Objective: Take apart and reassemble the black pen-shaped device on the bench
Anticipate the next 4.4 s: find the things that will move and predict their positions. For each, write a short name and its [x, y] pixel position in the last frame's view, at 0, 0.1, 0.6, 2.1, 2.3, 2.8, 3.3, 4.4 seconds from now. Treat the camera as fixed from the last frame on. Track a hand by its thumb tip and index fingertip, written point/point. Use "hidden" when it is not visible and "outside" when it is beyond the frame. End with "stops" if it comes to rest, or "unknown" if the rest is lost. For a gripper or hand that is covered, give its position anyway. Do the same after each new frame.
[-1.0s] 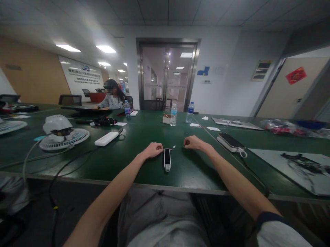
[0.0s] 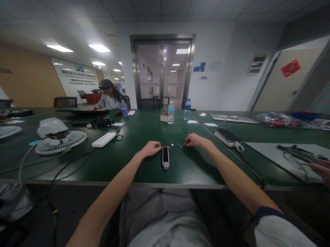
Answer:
left hand: [161, 147]/[161, 149] [162, 147]/[161, 149] [162, 147]/[161, 149] [167, 144]/[167, 143] stops
right hand: [188, 145]/[186, 146] [188, 146]/[186, 146] [187, 148]/[187, 147] [168, 143]/[169, 141] [168, 141]/[170, 139] [167, 142]/[168, 140] stops

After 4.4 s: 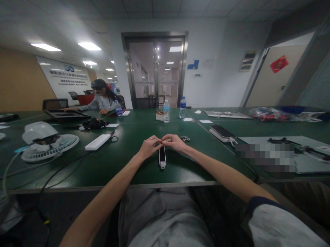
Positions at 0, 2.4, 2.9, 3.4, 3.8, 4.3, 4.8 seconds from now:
right hand: [162, 143]/[162, 141] [181, 128]/[183, 126] [182, 128]/[184, 127] [181, 128]/[183, 128] [183, 129]/[184, 128] [183, 132]/[185, 131] [190, 138]/[191, 137]

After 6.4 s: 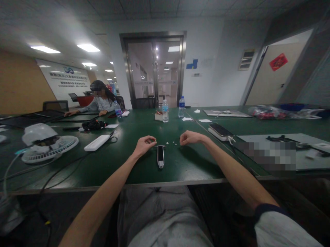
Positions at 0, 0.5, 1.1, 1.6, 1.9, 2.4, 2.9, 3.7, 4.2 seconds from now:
left hand: [157, 143]/[156, 141] [156, 143]/[156, 141] [156, 143]/[156, 142] [159, 144]/[158, 142] [161, 146]/[161, 143] stops
right hand: [182, 146]/[182, 146] [182, 149]/[181, 149] [182, 150]/[180, 149] [174, 145]/[175, 145] [162, 144]/[162, 144] stops

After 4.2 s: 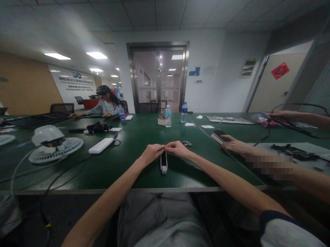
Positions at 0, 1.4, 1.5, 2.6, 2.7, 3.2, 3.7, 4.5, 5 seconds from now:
left hand: [164, 150]/[166, 148] [157, 153]/[158, 152] [157, 153]/[158, 152] [159, 152]/[160, 151] [159, 152]/[160, 151] [159, 152]/[159, 152] [159, 152]/[159, 151] [160, 153]/[161, 151] [161, 154]/[162, 150]
right hand: [165, 150]/[164, 150] [172, 152]/[172, 152] [171, 153]/[171, 153] stops

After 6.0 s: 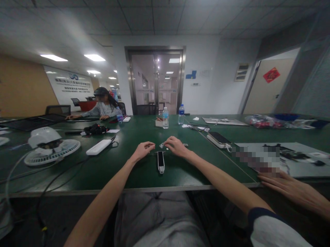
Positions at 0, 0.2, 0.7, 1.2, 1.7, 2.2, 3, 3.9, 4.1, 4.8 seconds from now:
small metal hinge bracket: [161, 145] [154, 152] [152, 152] [152, 154] stops
small metal hinge bracket: [186, 145] [186, 145] [186, 145] [186, 145] [186, 145] [185, 145] [167, 154] stops
left hand: [155, 146]/[156, 145] [157, 150]/[159, 148] [152, 150]/[151, 148] [153, 152]/[153, 151] [154, 153]/[155, 154] stops
right hand: [167, 145]/[165, 145] [158, 153]/[155, 152] [167, 152]/[167, 152] [165, 153]/[166, 154] [165, 153]/[166, 153] [186, 146]/[187, 145] [167, 154]/[165, 153] [169, 150]/[166, 150] [170, 150]/[168, 151] [166, 154]/[166, 153]

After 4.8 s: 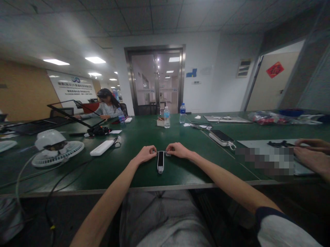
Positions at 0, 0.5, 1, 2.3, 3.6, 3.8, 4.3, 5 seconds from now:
left hand: [157, 154]/[156, 154] [157, 154]/[156, 154] [157, 154]/[156, 154] [159, 153]/[158, 153] [158, 153]/[158, 153] [158, 153]/[157, 153] [158, 150]/[158, 147] [161, 150]/[161, 148]
right hand: [168, 153]/[167, 152] [167, 154]/[168, 152] [167, 153]/[167, 152] [169, 151]/[167, 149] [186, 143]/[182, 143] [184, 147]/[182, 147] [169, 147]/[168, 147] [163, 149]/[161, 148]

